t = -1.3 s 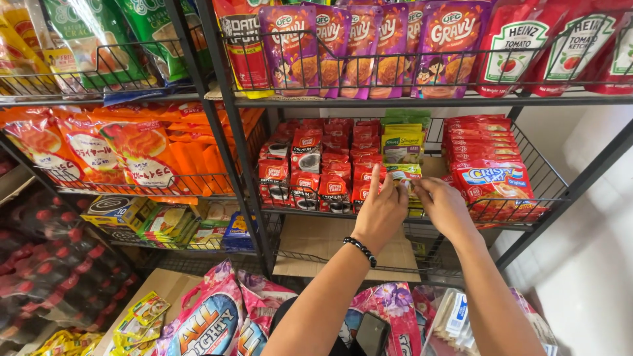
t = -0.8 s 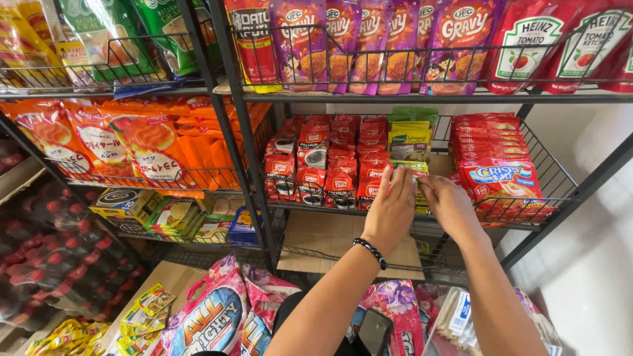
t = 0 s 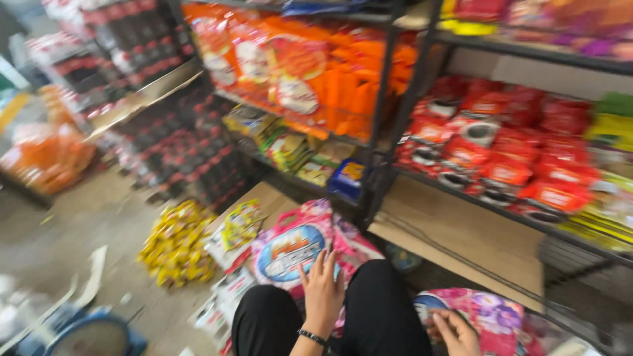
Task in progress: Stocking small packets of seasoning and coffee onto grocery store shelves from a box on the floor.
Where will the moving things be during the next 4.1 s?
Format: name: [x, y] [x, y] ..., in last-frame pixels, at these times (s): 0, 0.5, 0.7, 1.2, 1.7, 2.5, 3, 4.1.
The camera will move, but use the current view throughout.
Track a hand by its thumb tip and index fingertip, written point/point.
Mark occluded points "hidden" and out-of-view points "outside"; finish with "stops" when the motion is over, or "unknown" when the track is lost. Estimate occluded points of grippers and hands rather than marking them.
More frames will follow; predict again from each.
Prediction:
yellow Knorr seasoning packet with orange label: [248, 214] [248, 214] [248, 214] [248, 214] [248, 214] [244, 209] [247, 213] [319, 258]
left hand: [339, 271]/[332, 250] [283, 271]/[278, 270] [257, 267]/[256, 267] [233, 254]/[236, 260] [234, 226]/[235, 227] [244, 219]/[237, 220] [252, 223]/[251, 223] [316, 256]/[319, 251]
right hand: [437, 315]/[430, 309] [303, 271]/[299, 267] [274, 262]/[272, 255] [265, 232]/[266, 226] [271, 211]/[270, 213] [259, 217]/[254, 212] [254, 218]/[258, 209] [333, 243]/[330, 245]

